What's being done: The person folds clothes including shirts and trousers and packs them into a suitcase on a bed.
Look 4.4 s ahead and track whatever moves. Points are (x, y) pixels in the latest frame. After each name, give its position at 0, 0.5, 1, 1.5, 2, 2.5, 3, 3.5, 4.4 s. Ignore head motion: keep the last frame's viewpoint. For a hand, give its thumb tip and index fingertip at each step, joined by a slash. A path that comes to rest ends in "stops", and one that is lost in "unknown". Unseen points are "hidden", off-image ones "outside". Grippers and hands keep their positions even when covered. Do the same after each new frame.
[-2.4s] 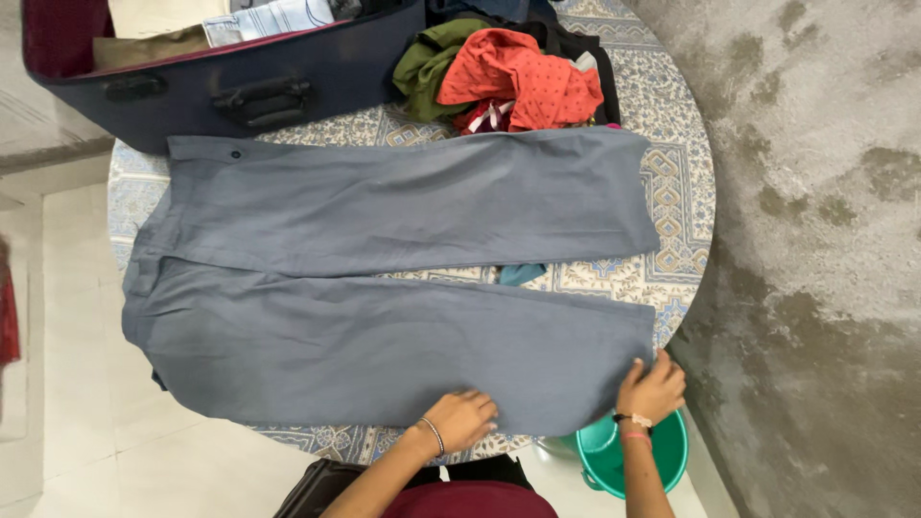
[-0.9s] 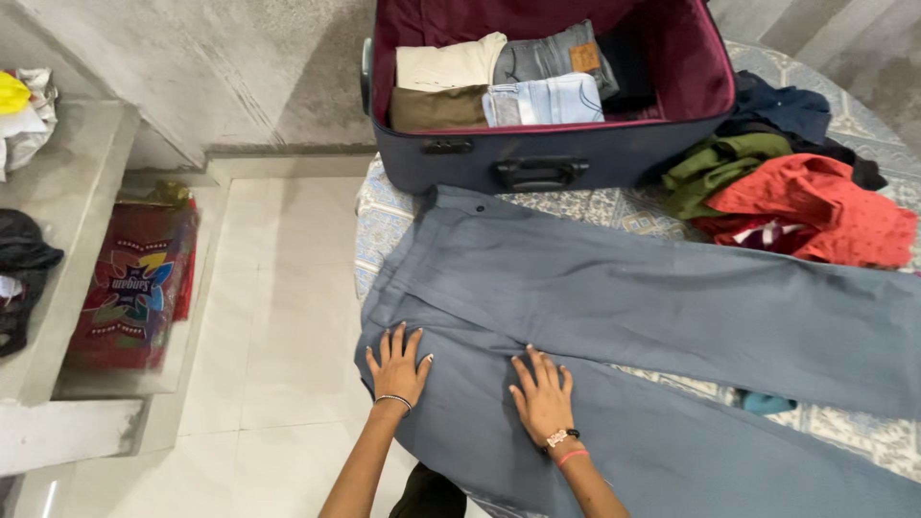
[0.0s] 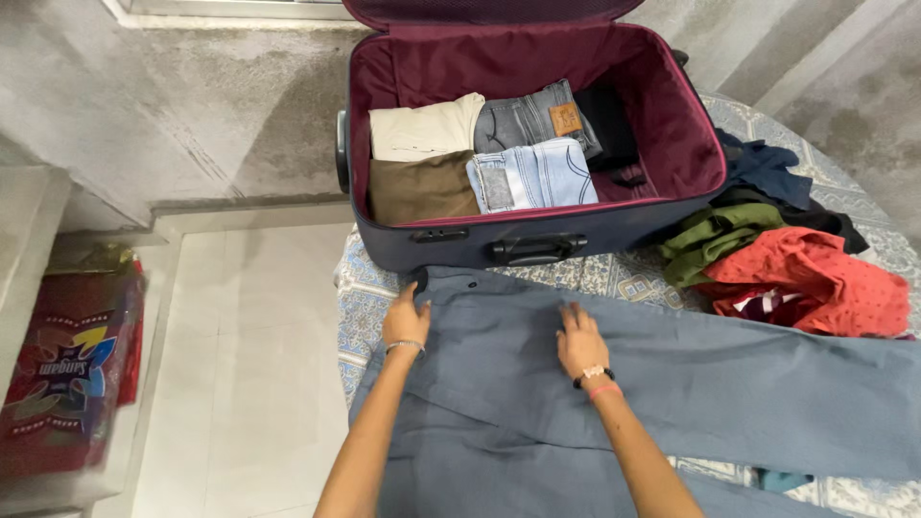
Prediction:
grey-blue trousers: (619, 424) (626, 415) (611, 415) (618, 433) (612, 439) (624, 442) (633, 446) (620, 441) (622, 447)
left hand: (426, 304)/(411, 285) (428, 281)/(431, 276) (408, 315)/(398, 295) (396, 386)/(383, 375) (392, 393)/(375, 391) (488, 473)/(492, 453) (534, 444)/(554, 438) (552, 443)/(565, 443) (557, 402)/(553, 395)
right hand: (559, 333)/(562, 306) (580, 299)/(582, 291) (543, 338)/(546, 311) (493, 463)/(486, 435) (507, 488)/(502, 457) (535, 514)/(538, 501) outside/(542, 516) (567, 514)/(567, 494) (594, 496)/(603, 470)

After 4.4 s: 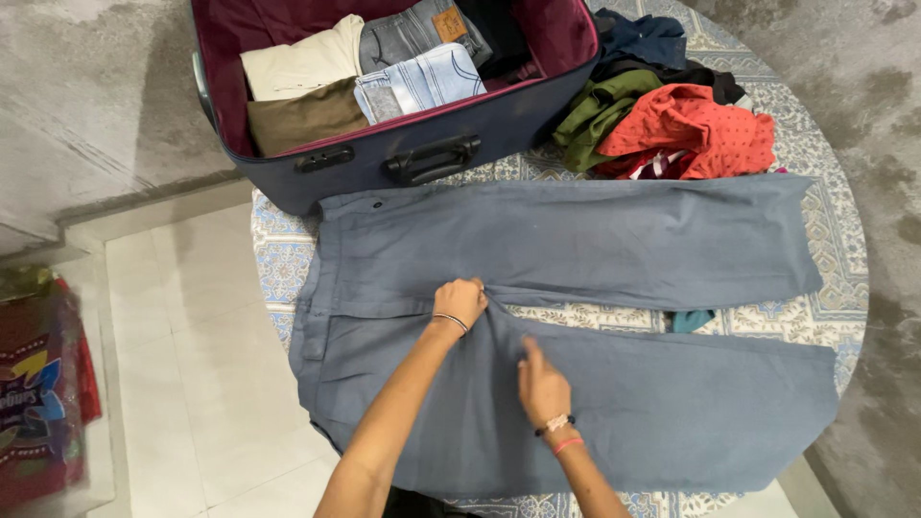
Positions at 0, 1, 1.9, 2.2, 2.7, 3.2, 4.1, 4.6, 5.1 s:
grey-blue trousers: (547, 319) (546, 312) (535, 312) (523, 314) (539, 322) (555, 321) (556, 317) (563, 313) (560, 322)
left hand: (480, 293)/(476, 288) (339, 315)/(317, 298) (324, 334)/(314, 341) (329, 381)/(315, 404) (307, 402)/(288, 401) (490, 420)/(480, 383) (492, 345)/(477, 322) (501, 343)/(480, 310) (537, 357)/(526, 323)
right hand: (522, 363)/(527, 340) (453, 413)/(443, 382) (441, 420)/(433, 390) (405, 479)/(386, 454) (418, 470)/(406, 452) (598, 405)/(616, 373) (628, 386)/(639, 356) (592, 365)/(599, 331) (615, 389)/(619, 355)

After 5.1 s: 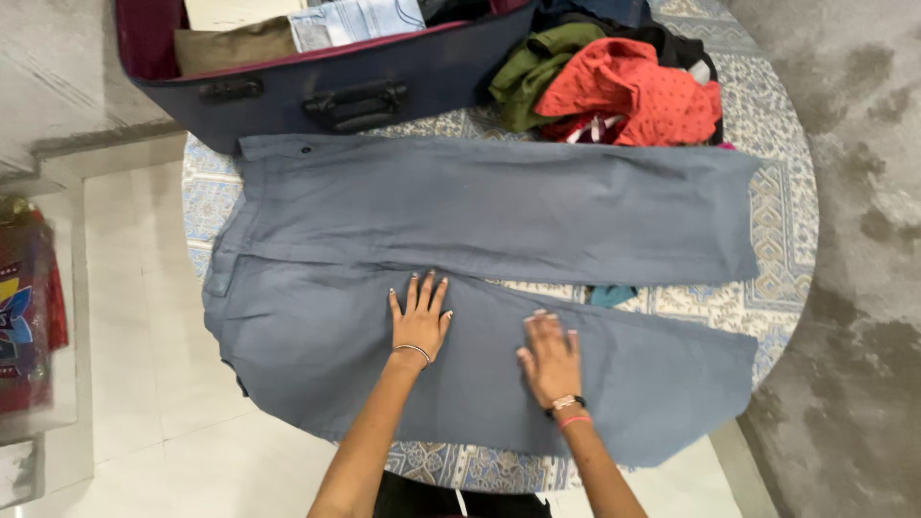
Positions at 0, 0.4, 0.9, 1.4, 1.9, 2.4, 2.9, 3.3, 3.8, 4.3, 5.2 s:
grey-blue trousers: (475, 281) (471, 282) (478, 278) (484, 281) (486, 278) (494, 282) (488, 284) (479, 283) (471, 279) (458, 272) (458, 255)
left hand: (448, 314)/(442, 279) (512, 400)/(517, 359) (553, 391)/(552, 346) (600, 363)/(604, 322) (610, 357)/(612, 315) (594, 376)/(596, 335) (515, 404)/(515, 363) (433, 390)/(418, 354) (350, 360)/(338, 323) (298, 298)/(292, 265) (293, 191)/(284, 163)
right hand: (521, 350)/(530, 318) (531, 419)/(540, 380) (566, 407)/(580, 369) (697, 362)/(724, 339) (713, 348)/(734, 324) (726, 345)/(751, 330) (586, 408)/(586, 372) (495, 448)/(484, 410) (445, 367)/(452, 333) (373, 325)/(384, 292) (399, 188)/(406, 162)

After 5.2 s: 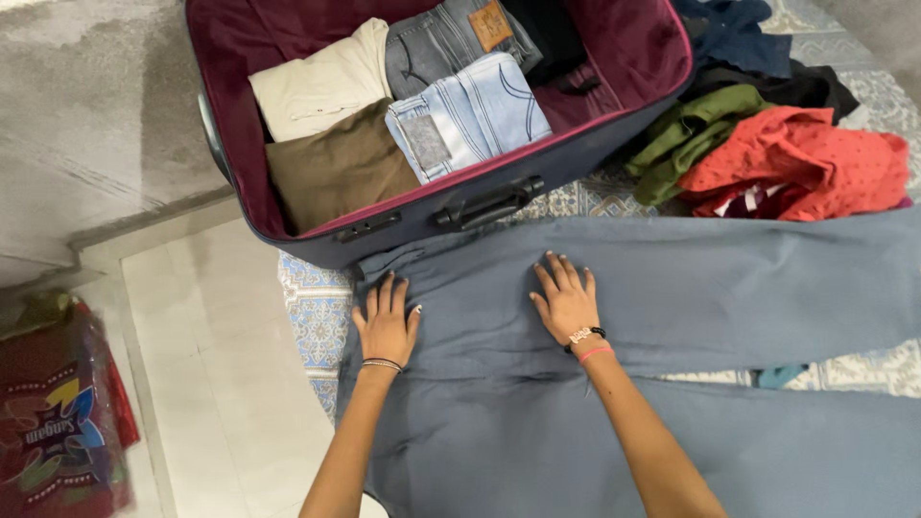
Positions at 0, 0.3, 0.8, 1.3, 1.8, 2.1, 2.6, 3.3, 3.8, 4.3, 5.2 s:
grey-blue trousers: (626, 374) (616, 371) (606, 364) (620, 390) (631, 432) (627, 475) (633, 480) (639, 482) (630, 469) (627, 424) (615, 435)
left hand: (417, 311)/(402, 281) (416, 302)/(397, 275) (418, 330)/(419, 314) (403, 356)/(395, 337) (394, 398)/(388, 379) (387, 447)/(384, 421) (381, 487)/(382, 474) (379, 485)/(368, 465) (364, 432)/(363, 408) (353, 388)/(332, 374) (365, 411)/(361, 410)
right hand: (533, 296)/(536, 264) (506, 250)/(511, 220) (501, 273)/(494, 253) (499, 371)/(488, 349) (516, 465)/(500, 445) outside/(493, 501) outside (529, 400)/(531, 374) (574, 354)/(571, 344) (480, 459)/(482, 436) (481, 477)/(479, 462)

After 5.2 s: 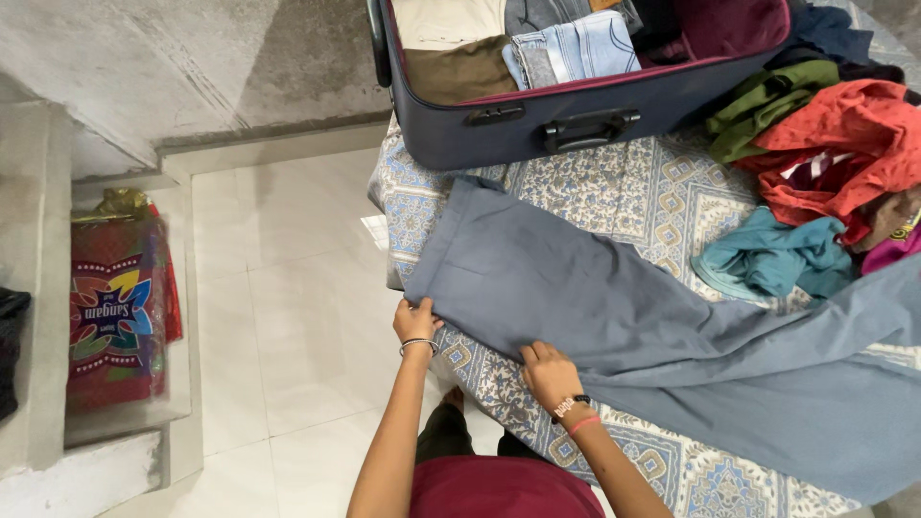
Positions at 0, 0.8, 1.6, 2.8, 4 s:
grey-blue trousers: (655, 345) (655, 342) (658, 325) (661, 325) (667, 335)
left hand: (430, 297)/(425, 299) (495, 287)/(489, 255) (543, 282)/(537, 248) (502, 237)/(497, 203) (436, 303)/(424, 305)
right hand: (525, 366)/(525, 354) (602, 300)/(601, 288) (640, 230)/(640, 233) (579, 328)/(586, 297) (543, 372)/(542, 354)

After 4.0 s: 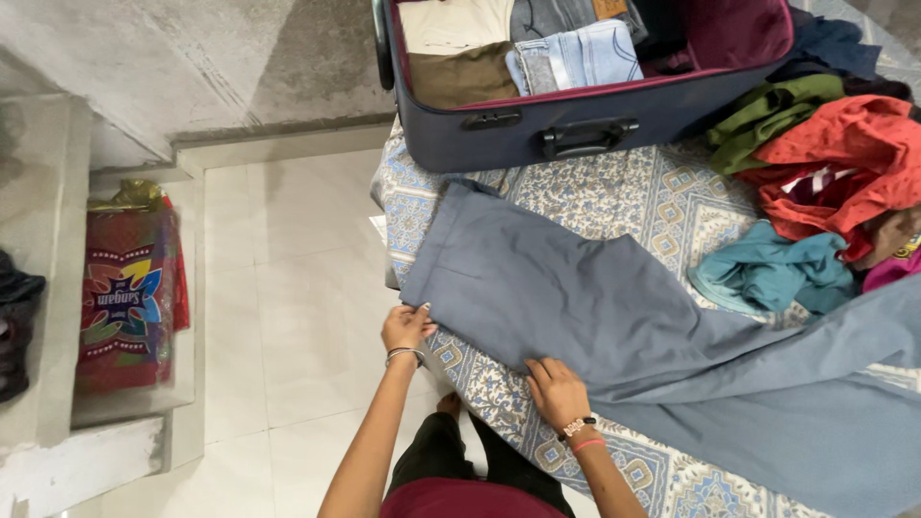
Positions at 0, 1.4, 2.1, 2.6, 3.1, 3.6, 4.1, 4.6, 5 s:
grey-blue trousers: (655, 345) (651, 350) (680, 361) (683, 370) (675, 369) (673, 367) (680, 381) (720, 391) (713, 396)
left hand: (425, 307)/(414, 308) (500, 347)/(505, 340) (521, 367)/(524, 346) (621, 429)/(616, 415) (621, 429)/(632, 409) (657, 448)/(658, 429) (661, 447)/(663, 426) (766, 464)/(770, 460) (777, 508)/(776, 494)
right hand: (529, 379)/(528, 362) (527, 378)/(524, 365) (678, 428)/(682, 421) (690, 450)/(690, 437) (701, 456)/(710, 441) (722, 461)/(734, 445) (864, 482)/(857, 464) outside outside

